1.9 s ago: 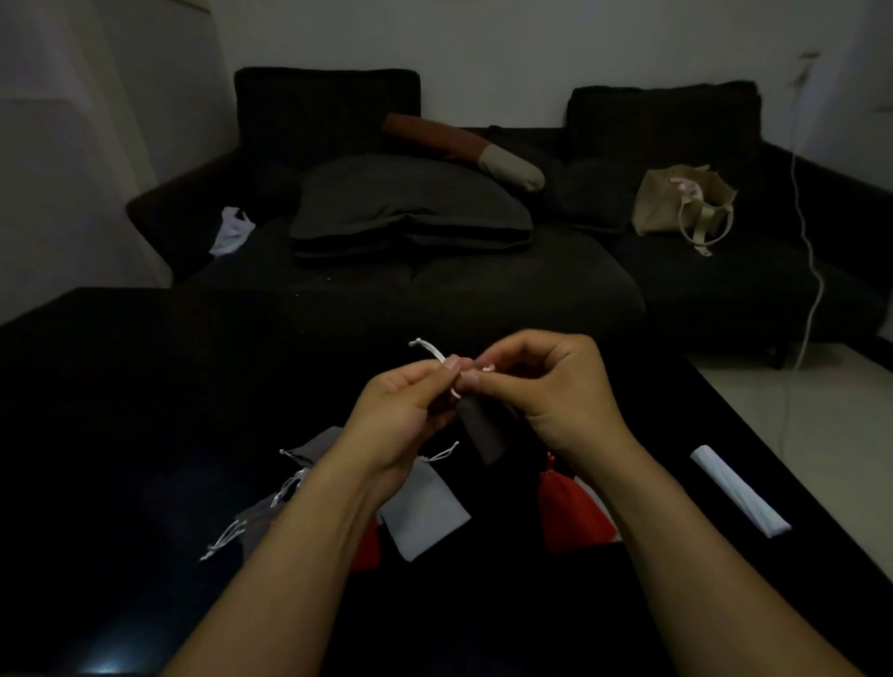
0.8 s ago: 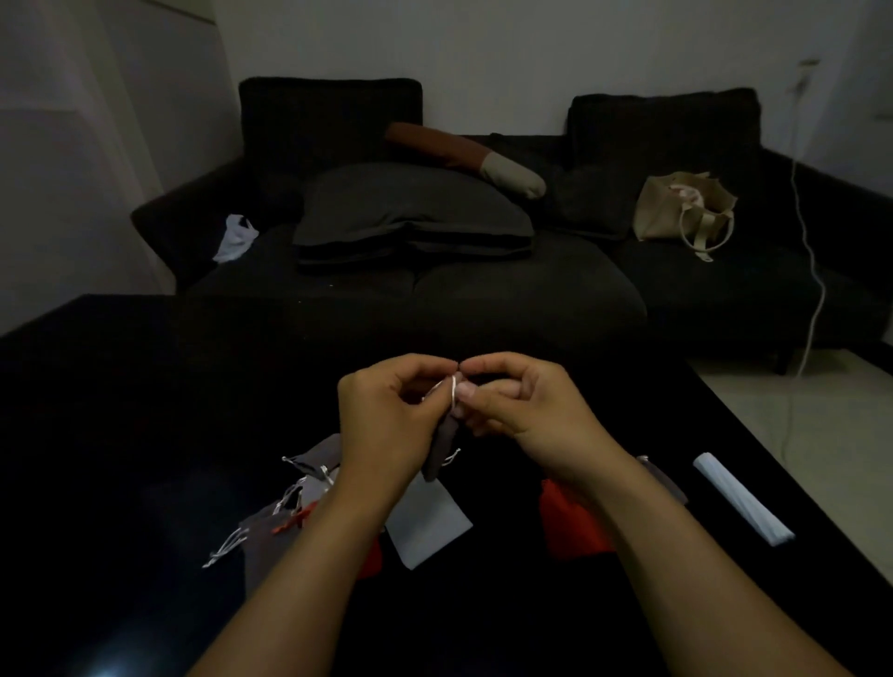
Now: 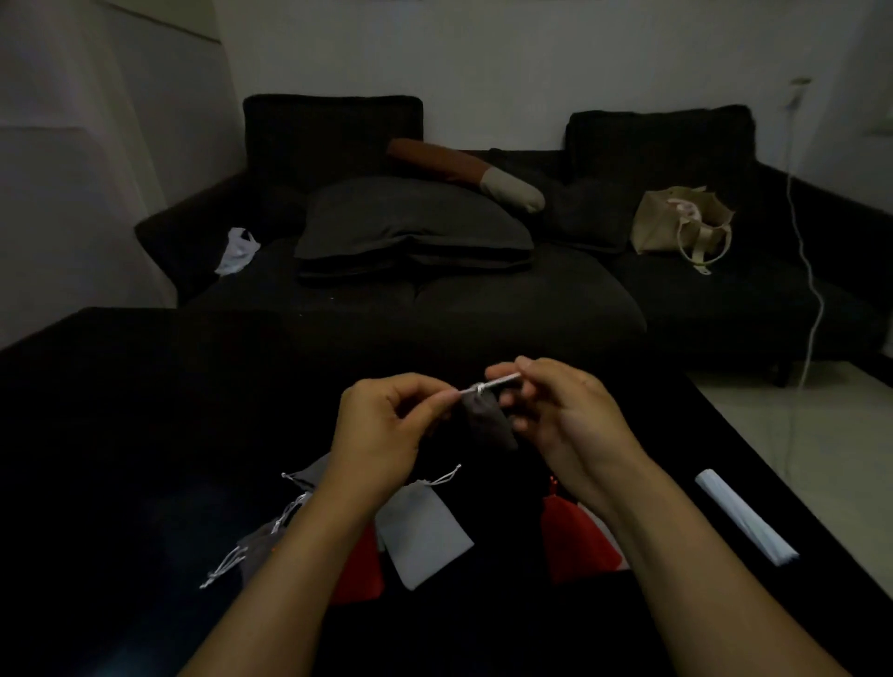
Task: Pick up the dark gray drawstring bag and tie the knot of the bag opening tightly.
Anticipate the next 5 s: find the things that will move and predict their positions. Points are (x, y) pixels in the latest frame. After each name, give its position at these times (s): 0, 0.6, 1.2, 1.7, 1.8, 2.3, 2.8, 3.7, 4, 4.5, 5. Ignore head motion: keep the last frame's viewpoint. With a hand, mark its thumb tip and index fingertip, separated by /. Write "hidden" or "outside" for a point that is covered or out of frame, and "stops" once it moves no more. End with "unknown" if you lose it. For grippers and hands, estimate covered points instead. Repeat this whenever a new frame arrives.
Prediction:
dark gray drawstring bag: (488, 419) (464, 427) (478, 430) (484, 464) (476, 466) (467, 445) (480, 457) (464, 510) (437, 473) (448, 465) (460, 492)
left hand: (449, 393)/(463, 394) (438, 365)/(430, 399) (457, 401)/(470, 414) (476, 397)/(446, 457) (475, 395)/(460, 456) (464, 388)/(478, 420) (457, 387)/(473, 408) (467, 460)/(475, 460) (455, 422)/(472, 427) (451, 417)/(454, 393) (474, 444)/(478, 408)
right hand: (516, 361)/(521, 393) (501, 344)/(509, 380) (486, 371)/(514, 405) (480, 393)/(480, 395) (472, 414)/(475, 424) (476, 411)/(493, 442) (483, 404)/(485, 440) (465, 462)/(463, 454) (473, 427)/(481, 426) (493, 417)/(479, 398) (479, 427)/(475, 420)

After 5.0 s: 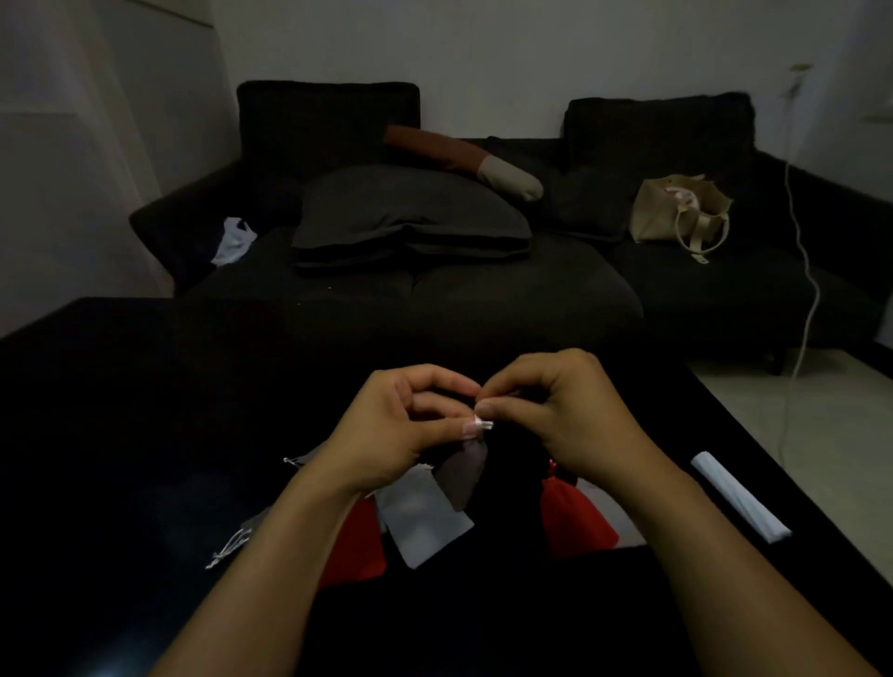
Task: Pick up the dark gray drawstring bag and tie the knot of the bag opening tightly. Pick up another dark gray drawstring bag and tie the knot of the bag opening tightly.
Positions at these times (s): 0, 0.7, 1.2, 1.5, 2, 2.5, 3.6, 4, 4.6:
dark gray drawstring bag: (462, 472) (479, 435) (477, 430) (484, 432) (488, 445) (494, 444) (540, 535) (539, 529) (538, 520)
dark gray drawstring bag: (255, 526) (255, 526) (255, 526) (255, 526) (255, 526) (255, 526) (255, 526) (255, 526) (167, 580)
left hand: (476, 425)/(479, 390) (476, 385)/(487, 376) (480, 378)/(483, 368) (479, 380)/(478, 362) (476, 397)/(493, 377) (483, 395)/(498, 391) (416, 483)/(412, 458) (315, 522)/(280, 489) (260, 507)/(247, 513)
right hand: (480, 408)/(477, 402) (488, 386)/(477, 383) (486, 386)/(474, 386) (491, 383)/(470, 388) (478, 377)/(483, 406) (490, 382)/(487, 401) (522, 520)/(539, 499) (413, 519)/(424, 449) (370, 502)/(387, 465)

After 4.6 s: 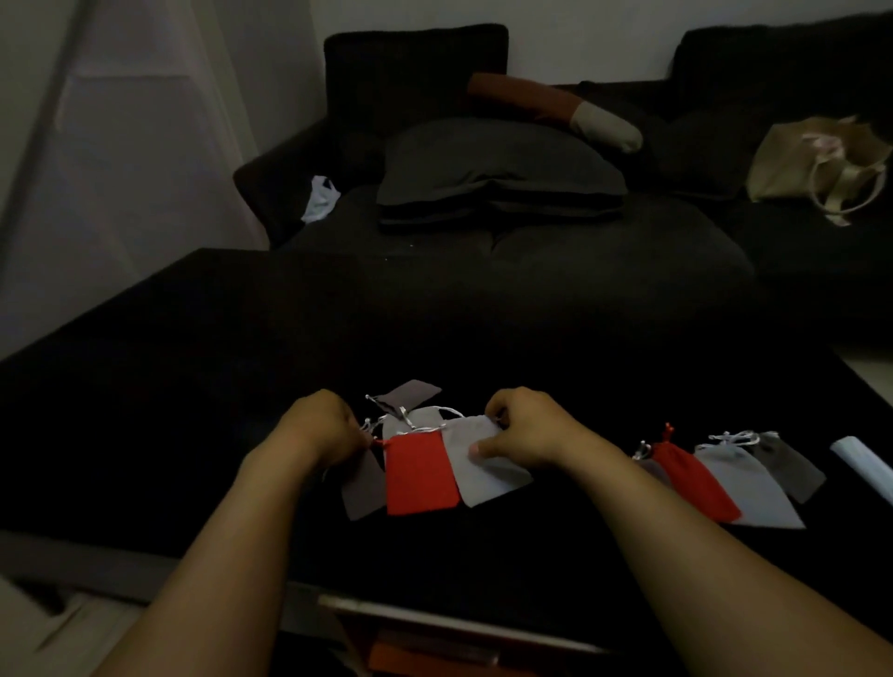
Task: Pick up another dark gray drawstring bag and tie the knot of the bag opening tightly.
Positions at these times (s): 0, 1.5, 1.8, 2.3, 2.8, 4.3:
dark gray drawstring bag: (359, 482) (645, 345) (694, 362) (716, 314) (703, 314) (663, 400)
left hand: (368, 442)/(357, 446) (560, 344)/(576, 351) (590, 330)/(600, 351) (546, 273)/(570, 303) (567, 269)/(593, 275) (608, 313)/(630, 327)
right hand: (470, 449)/(484, 417) (592, 322)/(573, 323) (663, 309)/(636, 325) (697, 290)/(667, 312) (703, 285)/(675, 277) (616, 321)/(609, 302)

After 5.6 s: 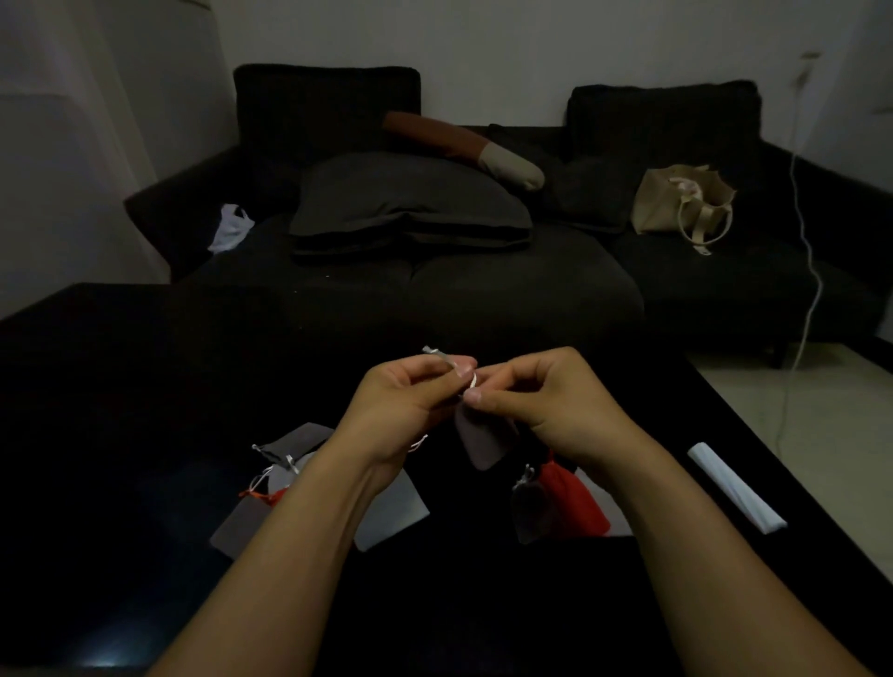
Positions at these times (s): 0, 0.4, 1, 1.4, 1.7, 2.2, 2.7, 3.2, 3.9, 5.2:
dark gray drawstring bag: (484, 434) (479, 446) (485, 456) (455, 439) (464, 432) (498, 420) (505, 376) (466, 397) (468, 394) (452, 421)
left hand: (469, 369)/(480, 365) (471, 379)/(482, 371) (466, 404)/(469, 390) (462, 373)/(468, 345) (461, 368)/(466, 346) (463, 367)/(467, 349) (425, 316)/(442, 315) (402, 314)/(419, 332) (437, 339)/(457, 351) (454, 368)/(477, 366)
right hand: (474, 403)/(474, 405) (468, 406)/(481, 382) (470, 418)/(473, 411) (474, 387)/(462, 385) (471, 374)/(451, 380) (482, 368)/(469, 375) (536, 307)/(526, 321) (497, 322)/(506, 347) (472, 384)/(487, 420) (477, 386)/(467, 390)

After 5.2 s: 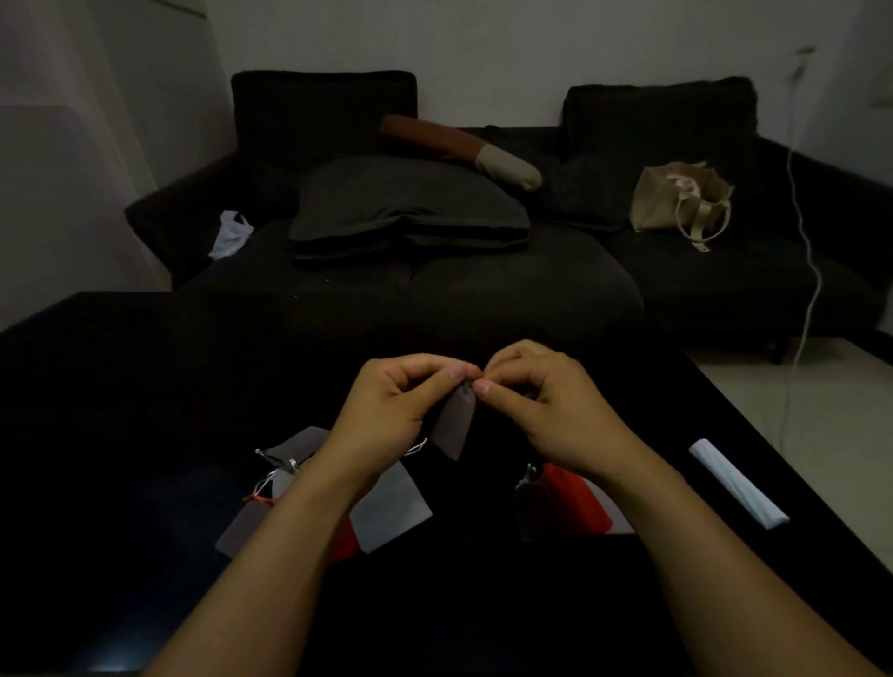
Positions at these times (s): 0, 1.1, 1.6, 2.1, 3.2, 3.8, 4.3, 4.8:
dark gray drawstring bag: (453, 422) (428, 457) (453, 452) (464, 469) (489, 423) (497, 428) (505, 430) (495, 434)
left hand: (454, 369)/(477, 367) (454, 406)/(466, 408) (463, 399)/(472, 371) (473, 420)/(478, 391) (476, 367)/(488, 361) (485, 368)/(487, 351) (483, 374)/(485, 357) (482, 378)/(489, 359)
right hand: (477, 386)/(467, 391) (462, 413)/(469, 415) (479, 392)/(477, 396) (462, 421)/(451, 410) (498, 378)/(482, 373) (493, 386)/(486, 385) (497, 377)/(476, 392) (495, 365)/(475, 394)

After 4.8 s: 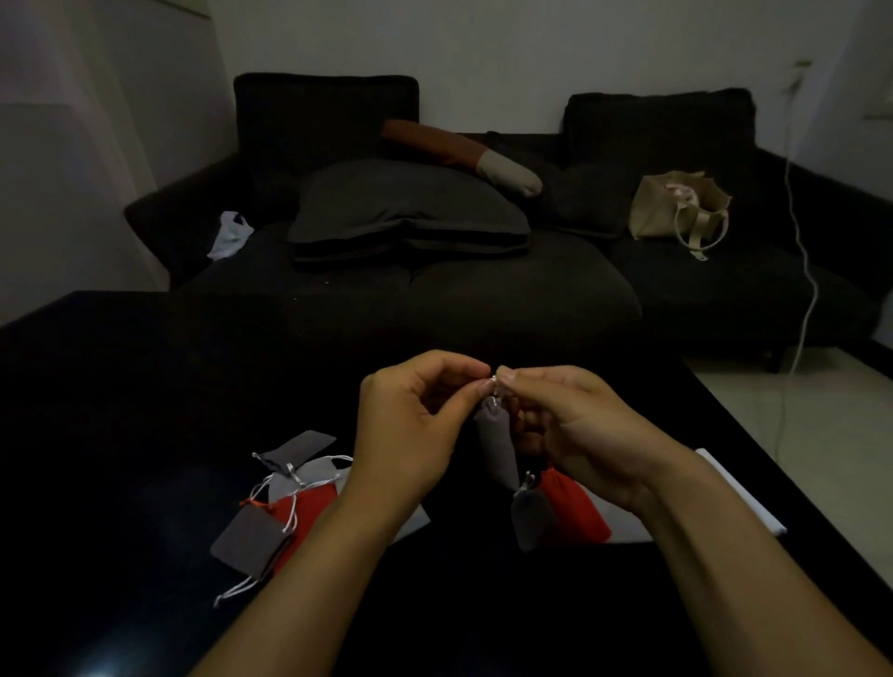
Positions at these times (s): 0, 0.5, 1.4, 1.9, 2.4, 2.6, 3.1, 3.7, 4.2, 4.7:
dark gray drawstring bag: (495, 442) (494, 452) (484, 467) (491, 461) (497, 454) (489, 449) (488, 449) (478, 426) stops
left hand: (483, 386)/(490, 367) (488, 396)/(495, 376) (481, 415)/(493, 401) (478, 420)/(492, 401) (482, 415)/(487, 405) (475, 410)/(480, 400) (479, 406)/(484, 394) (462, 368)/(466, 375) (470, 377)/(477, 362) (466, 379)/(474, 371)
right hand: (496, 373)/(475, 401) (491, 389)/(472, 391) (478, 405)/(452, 408) (473, 406)/(463, 419) (480, 403)/(464, 407) (481, 396)/(469, 396) (478, 394)/(464, 395) (480, 368)/(463, 368) (485, 362)/(472, 365) (477, 372)/(471, 376)

